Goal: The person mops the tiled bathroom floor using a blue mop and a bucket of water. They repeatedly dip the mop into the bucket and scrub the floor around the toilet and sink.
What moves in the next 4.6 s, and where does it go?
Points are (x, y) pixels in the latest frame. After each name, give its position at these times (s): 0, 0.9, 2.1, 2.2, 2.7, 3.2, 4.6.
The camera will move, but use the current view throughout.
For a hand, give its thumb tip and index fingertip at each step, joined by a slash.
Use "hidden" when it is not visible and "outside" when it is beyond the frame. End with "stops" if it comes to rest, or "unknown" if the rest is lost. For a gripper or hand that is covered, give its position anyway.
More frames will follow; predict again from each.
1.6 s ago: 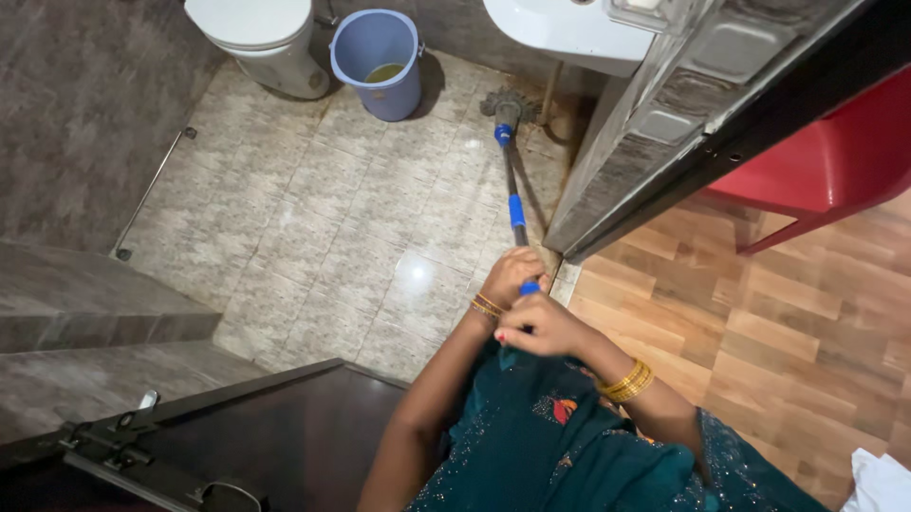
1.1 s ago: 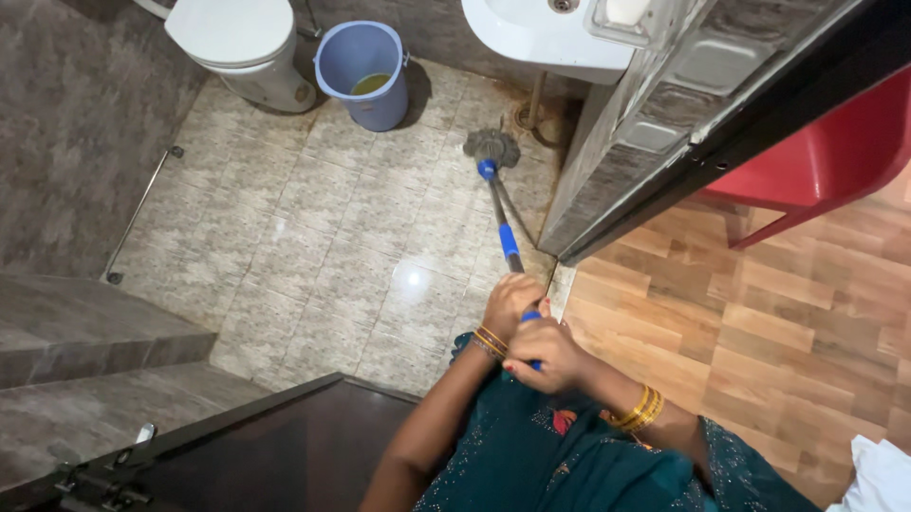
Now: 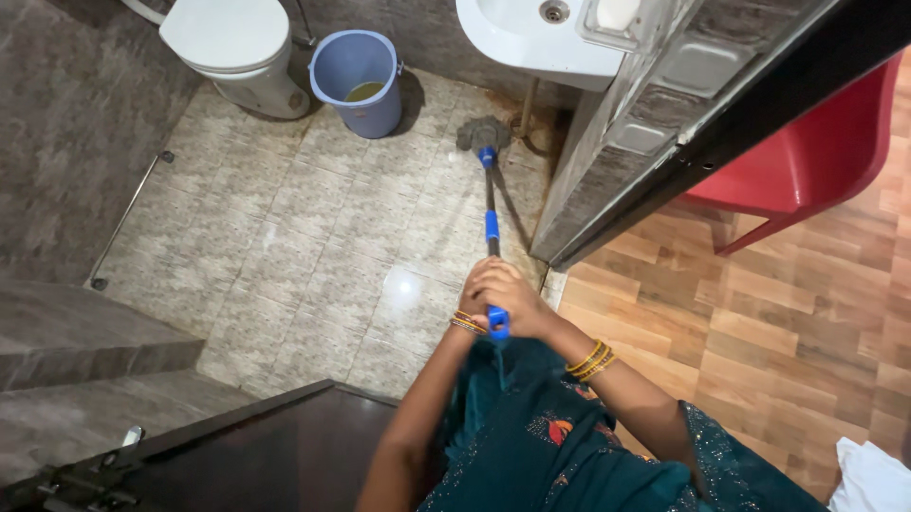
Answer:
mop with blue and steel handle: (491, 225) (485, 229) (487, 228) (493, 240) (479, 239) (495, 250) (499, 229)
left hand: (510, 283)/(507, 272) (518, 301)/(512, 293) (527, 303)/(527, 293) (539, 315)/(533, 305) (507, 308)/(505, 302) (540, 321)/(535, 313) (512, 289)/(521, 280)
right hand: (474, 322)/(480, 310) (486, 328)/(504, 327) (491, 336)/(507, 335) (502, 349)/(518, 349) (474, 343)/(488, 339) (503, 359)/(516, 358) (489, 328)/(497, 327)

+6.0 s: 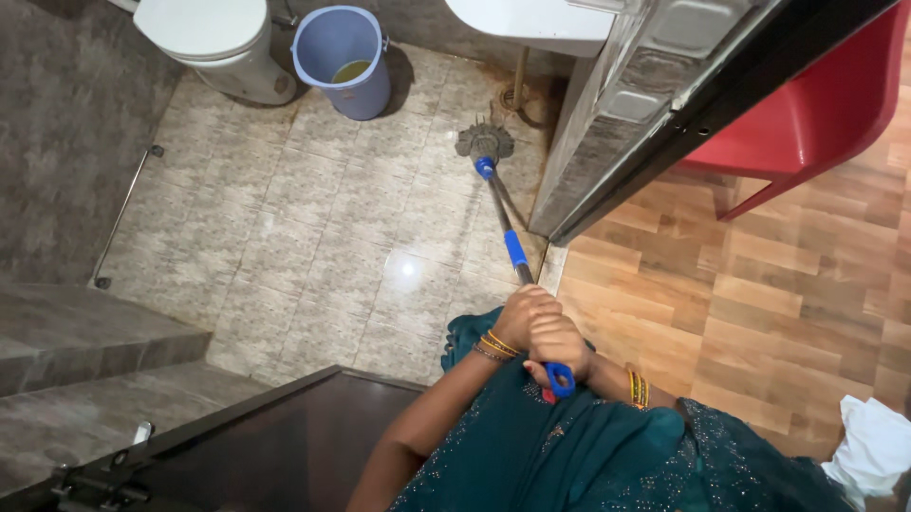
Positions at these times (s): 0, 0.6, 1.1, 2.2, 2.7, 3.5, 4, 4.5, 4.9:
mop with blue and steel handle: (514, 247) (505, 219) (507, 217) (509, 213) (503, 246) (495, 243) (498, 207) (506, 233) (499, 194)
left hand: (561, 324)/(553, 318) (539, 293)/(530, 287) (534, 292)/(532, 281) (539, 270)/(524, 251) (564, 377)/(543, 357) (543, 320)/(539, 320) (546, 278)/(542, 279) (587, 321)/(581, 322) (537, 257)/(534, 262)
right hand: (524, 361)/(537, 361) (498, 334)/(510, 331) (502, 318)/(510, 310) (509, 265)/(498, 246) (483, 294)/(505, 296) (471, 284)/(489, 282) (483, 257)/(497, 249) (492, 269)/(506, 271) (486, 235)/(494, 227)

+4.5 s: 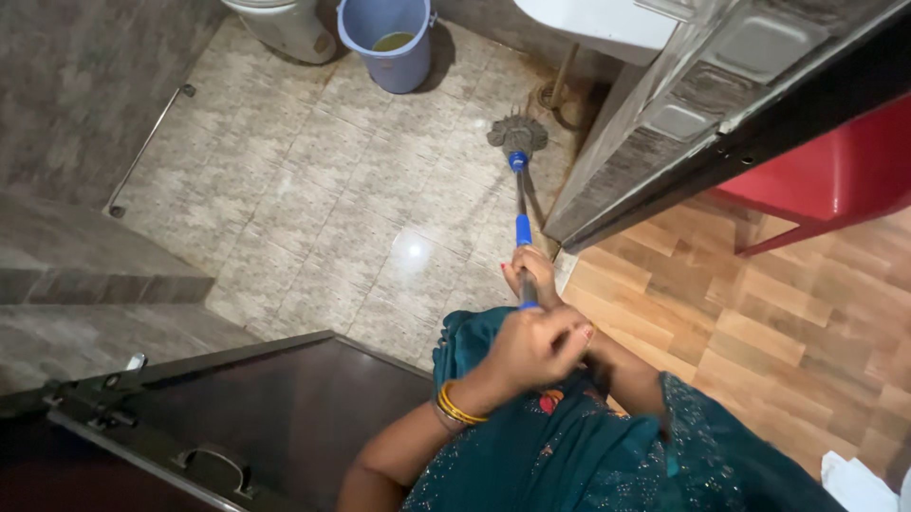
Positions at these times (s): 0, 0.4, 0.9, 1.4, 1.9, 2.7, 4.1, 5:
mop with blue and steel handle: (522, 229) (522, 189) (522, 197) (512, 190) (469, 143) (434, 110) (135, 57) (255, 14)
left hand: (590, 330)/(583, 330) (550, 258)/(546, 263) (544, 262)/(543, 266) (533, 263)/(528, 271) (387, 184)/(424, 202) (326, 101)/(358, 142) outside (56, 7)/(116, 59)
right hand: (501, 263)/(515, 268) (501, 229)/(510, 221) (506, 268)/(505, 247) (507, 252)/(504, 224) (471, 200)/(477, 162) (450, 130)/(470, 121) (202, 90)/(207, 72) (297, 95)/(288, 51)

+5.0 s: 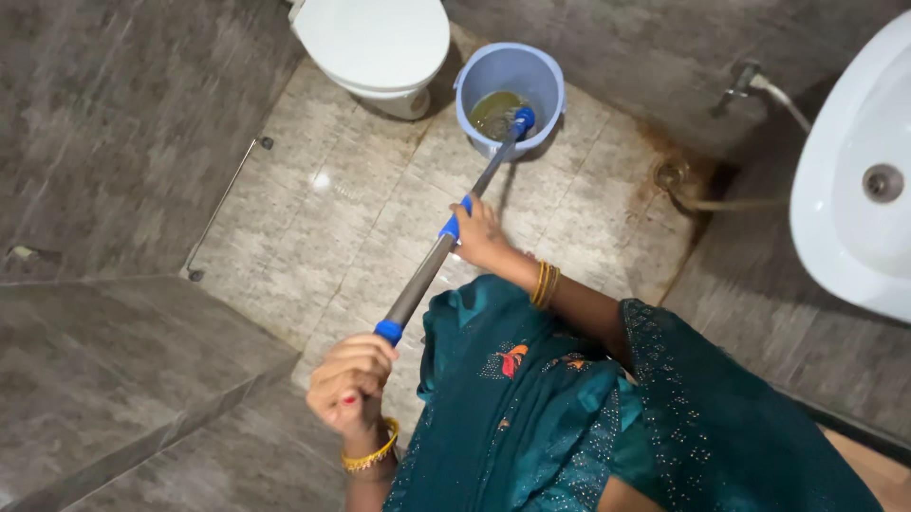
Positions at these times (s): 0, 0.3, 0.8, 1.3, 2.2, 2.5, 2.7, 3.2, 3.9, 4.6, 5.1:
mop with blue and steel handle: (457, 220) (523, 140) (565, 87) (582, 104) (574, 115) (568, 117) (566, 117) (557, 116) (532, 148) (493, 195) (456, 309)
left hand: (348, 396)/(375, 390) (496, 251)/(489, 274) (577, 184)/(562, 202) (622, 245)/(601, 248) (624, 250)/(582, 235) (613, 244)/(567, 225) (610, 248)/(562, 228) (591, 245)/(547, 229) (569, 294)/(542, 248) (446, 439)/(453, 365) outside
right hand: (450, 245)/(447, 201) (459, 213)/(478, 208) (499, 161)/(522, 164) (522, 177)/(543, 178) (517, 184)/(537, 183) (511, 183)/(530, 182) (510, 184)/(527, 183) (498, 191)/(519, 183) (515, 177)/(515, 151) (487, 159)/(478, 175) (455, 227)/(457, 233)

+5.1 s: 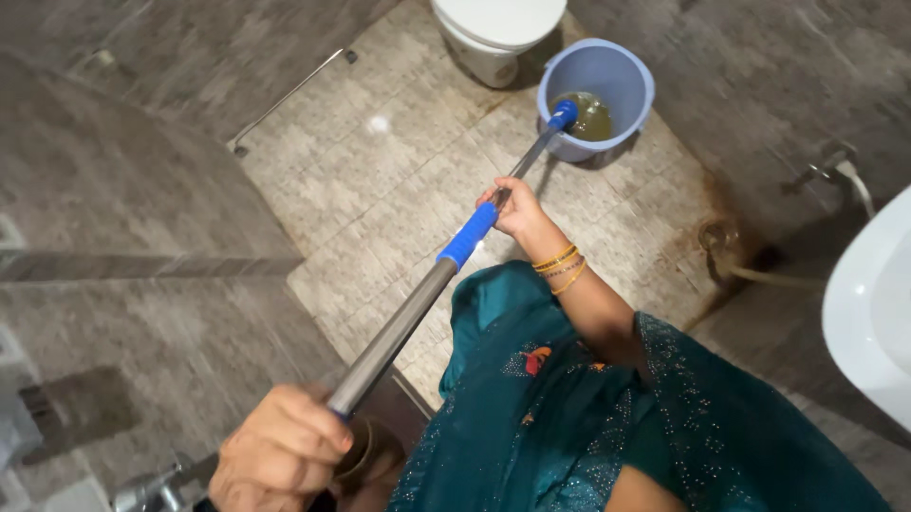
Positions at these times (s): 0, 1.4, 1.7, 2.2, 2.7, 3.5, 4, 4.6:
mop with blue and steel handle: (468, 236) (312, 391) (331, 364) (344, 286) (349, 358) (365, 282) (427, 343) (449, 249)
left hand: (284, 492)/(286, 486) outside/(346, 494) outside/(367, 494) (383, 361)/(390, 363) (406, 443)/(405, 455) (412, 368)/(415, 372) (467, 474)/(472, 477) (510, 324)/(509, 329)
right hand: (496, 180)/(495, 186) (387, 285)/(390, 290) (369, 392)/(371, 405) (366, 312)/(376, 316) (380, 405)/(386, 392) (394, 339)/(399, 325) (437, 410)/(450, 397) (469, 300)/(475, 288)

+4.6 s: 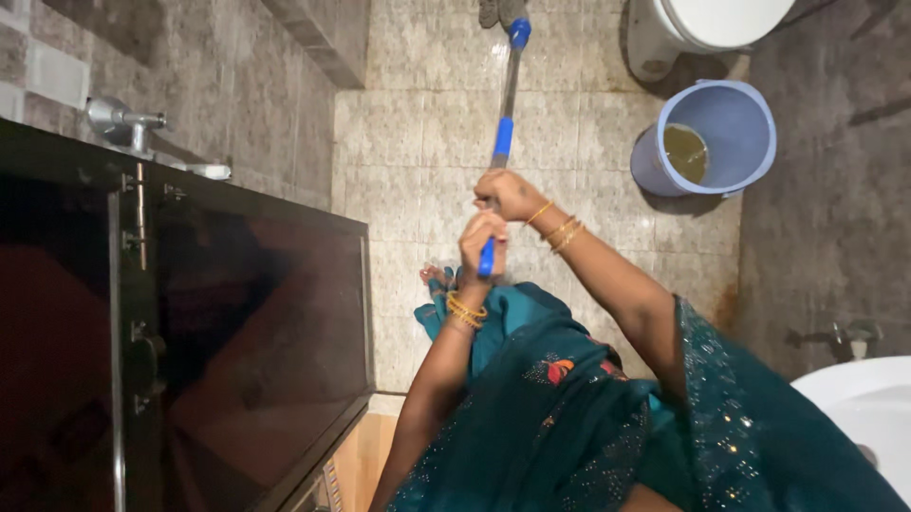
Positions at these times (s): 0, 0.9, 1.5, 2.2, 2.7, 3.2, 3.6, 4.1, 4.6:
mop with blue and steel handle: (503, 139) (520, 99) (484, 115) (572, 41) (595, 10) (600, 45) (607, 20) (604, 44) (614, 23)
left hand: (507, 231)/(502, 235) (505, 198)/(498, 189) (463, 218)/(443, 210) (570, 149)/(559, 143) (588, 88)/(582, 85) (606, 152)/(584, 146) (601, 121)/(596, 115) (596, 143)/(580, 140) (610, 108)/(606, 104)
right hand: (479, 204)/(491, 198) (486, 163)/(497, 161) (442, 172)/(456, 180) (536, 116)/(546, 112) (559, 76)/(563, 70) (548, 128)/(563, 130) (562, 95)/(575, 94) (556, 129)/(564, 122) (578, 90)/(583, 90)

